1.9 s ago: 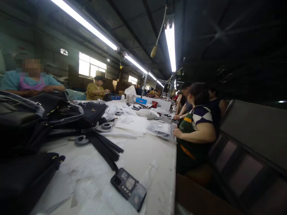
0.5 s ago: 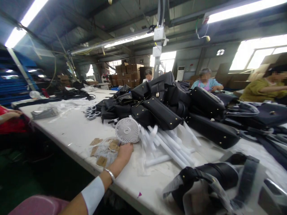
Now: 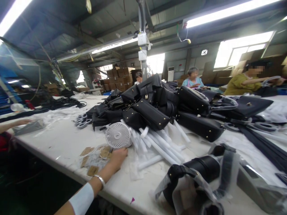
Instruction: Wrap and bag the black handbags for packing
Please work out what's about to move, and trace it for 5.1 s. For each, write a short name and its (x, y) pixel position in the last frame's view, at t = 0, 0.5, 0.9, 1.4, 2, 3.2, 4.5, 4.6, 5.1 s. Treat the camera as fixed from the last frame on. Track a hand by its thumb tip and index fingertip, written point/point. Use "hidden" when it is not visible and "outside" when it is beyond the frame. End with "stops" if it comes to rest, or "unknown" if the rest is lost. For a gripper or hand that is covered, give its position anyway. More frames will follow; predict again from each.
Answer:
brown and white hang tags on string: hidden (142, 154) (167, 187) (197, 206) outside outside outside outside (199, 204)
black handbag with wrapped straps: (193, 182) (193, 182) (193, 182) (193, 182) (193, 182) (193, 182) (193, 182) (193, 182) (199, 186)
left hand: (129, 154)/(127, 153) (134, 135)/(133, 135) (158, 140)/(156, 141) (171, 150)/(170, 151) (193, 158)/(183, 155) (222, 181)/(211, 166) (200, 167)/(199, 167) (198, 166)/(197, 169) (196, 174)/(200, 175)

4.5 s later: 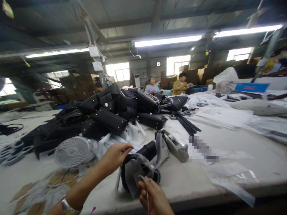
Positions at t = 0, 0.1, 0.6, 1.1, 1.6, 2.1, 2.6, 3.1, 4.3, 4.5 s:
brown and white hang tags on string: (143, 190) (144, 188) (135, 175) (134, 175) (134, 175) (133, 175) (139, 163) (138, 168) (126, 161) (125, 163)
black handbag with wrapped straps: (141, 168) (141, 168) (137, 162) (136, 162) (137, 163) (138, 164) (137, 171) stops
left hand: (134, 149)/(136, 150) (135, 149)/(136, 152) (134, 156)/(140, 156) (131, 155)/(136, 156) (131, 160)/(138, 157) (131, 156)/(136, 157) (128, 148)/(131, 148) (127, 148)/(131, 141) (126, 146)/(130, 137) (127, 147)/(129, 138)
right hand: (145, 174)/(145, 180) (144, 172)/(144, 176) (135, 158)/(137, 159) (134, 158)/(137, 160) (133, 159)/(134, 162) (133, 159)/(134, 162) (132, 158)/(133, 158) (127, 150)/(126, 153) (130, 164)/(128, 150) (133, 165)/(125, 156)

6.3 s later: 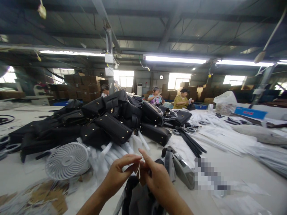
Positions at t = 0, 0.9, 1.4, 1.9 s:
brown and white hang tags on string: (142, 170) (138, 170) (115, 200) hidden
left hand: (139, 165)/(143, 158) (132, 164)/(134, 150) (106, 194)/(101, 174) unknown
right hand: (144, 172)/(139, 150) (147, 174)/(150, 174) (168, 172)/(164, 170) (168, 200)/(165, 195)

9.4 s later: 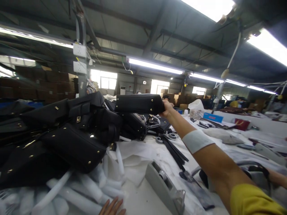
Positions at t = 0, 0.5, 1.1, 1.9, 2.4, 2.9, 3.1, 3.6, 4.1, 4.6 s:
black handbag with gold clasp: (140, 105) (124, 211) outside outside outside outside outside outside outside outside
small white clasp cover: hidden (131, 172) outside outside outside hidden hidden hidden hidden hidden

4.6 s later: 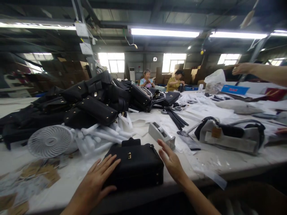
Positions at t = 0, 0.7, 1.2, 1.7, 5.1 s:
black handbag with gold clasp: (134, 164) (129, 166) (130, 167) (129, 167) (124, 161)
left hand: (112, 183)/(120, 162) (107, 179)/(119, 169) (106, 182)/(123, 164) (117, 175)/(128, 166) (125, 185)/(125, 174)
right hand: (156, 152)/(156, 142) (151, 172)/(139, 160) (144, 178)/(137, 161) (139, 171)/(132, 163) (121, 183)/(116, 171)

